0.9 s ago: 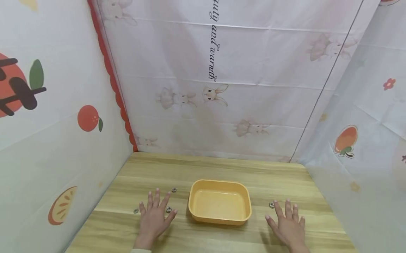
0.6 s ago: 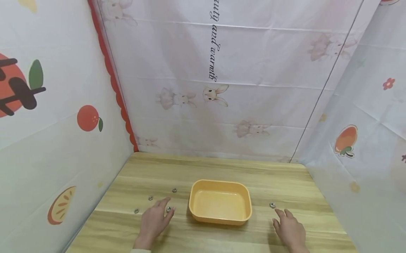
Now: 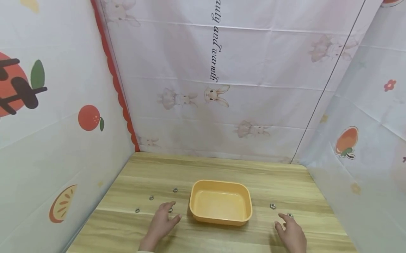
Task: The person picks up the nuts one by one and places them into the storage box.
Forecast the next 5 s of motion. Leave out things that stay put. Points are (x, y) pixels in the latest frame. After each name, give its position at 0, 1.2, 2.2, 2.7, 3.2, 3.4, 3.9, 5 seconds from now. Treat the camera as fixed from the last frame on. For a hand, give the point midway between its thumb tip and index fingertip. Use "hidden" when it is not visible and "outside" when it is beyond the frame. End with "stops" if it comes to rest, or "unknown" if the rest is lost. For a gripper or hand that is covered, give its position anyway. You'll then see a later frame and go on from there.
large steel hex nut: (273, 206) (273, 206) (273, 206) (271, 206) (271, 207) (272, 207) (270, 207) (249, 198)
left hand: (176, 208) (186, 201) (189, 206) stops
right hand: (275, 219) (279, 213) (272, 207) (268, 206) (268, 208) (268, 208) (266, 206) (246, 197)

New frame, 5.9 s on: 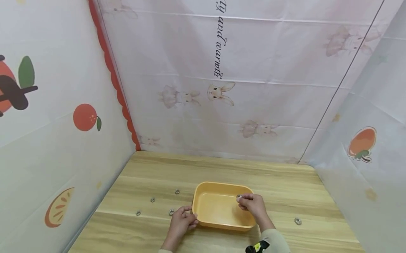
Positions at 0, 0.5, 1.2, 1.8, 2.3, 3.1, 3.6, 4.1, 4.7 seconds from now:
large steel hex nut: (239, 199) (230, 198) stops
right hand: (235, 198) (227, 199) (225, 199) (227, 202) (229, 201) (244, 204) (259, 206) (271, 210) (282, 212)

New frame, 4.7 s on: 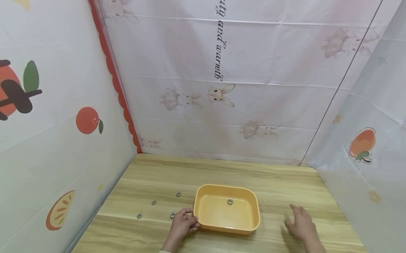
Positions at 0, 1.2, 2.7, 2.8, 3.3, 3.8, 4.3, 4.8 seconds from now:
large steel hex nut: hidden (298, 225) (295, 221) (293, 220) (284, 217) (275, 210) (267, 205) (261, 200)
right hand: (285, 213) (294, 223) (288, 218) (286, 216) (278, 216) (271, 208) (261, 203) (256, 199)

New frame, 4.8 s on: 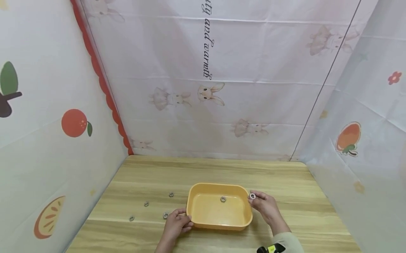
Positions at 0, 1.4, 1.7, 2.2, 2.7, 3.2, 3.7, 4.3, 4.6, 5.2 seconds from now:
large steel hex nut: (252, 196) (233, 194) (231, 192) (228, 197) (230, 201) stops
left hand: (187, 213) (186, 212) (187, 212) (186, 214) (186, 214) (186, 216) (184, 214) (179, 210) (177, 211) (171, 211)
right hand: (248, 195) (229, 195) (228, 196) (226, 200) (229, 199) (221, 204) (225, 207) (235, 209) (239, 208) (247, 215)

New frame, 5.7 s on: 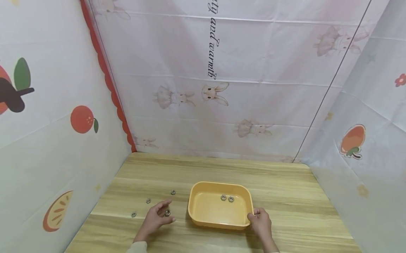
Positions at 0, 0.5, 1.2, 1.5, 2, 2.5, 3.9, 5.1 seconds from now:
large steel hex nut: (167, 213) (167, 213) (164, 213) (163, 213) (168, 214) (174, 210) (192, 199) (206, 196)
left hand: (170, 208) (165, 212) (164, 213) (163, 214) (168, 214) (173, 211) (191, 200) (205, 198)

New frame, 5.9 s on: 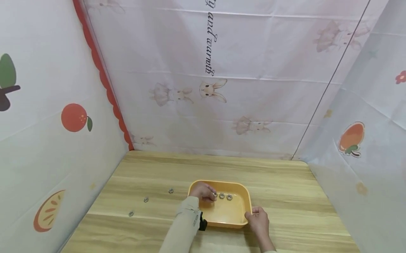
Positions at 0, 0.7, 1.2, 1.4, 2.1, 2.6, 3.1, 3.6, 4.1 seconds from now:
left hand: (212, 196) (213, 198) (213, 197) (215, 196) (213, 194) (209, 199) (204, 199) (193, 196) (183, 196)

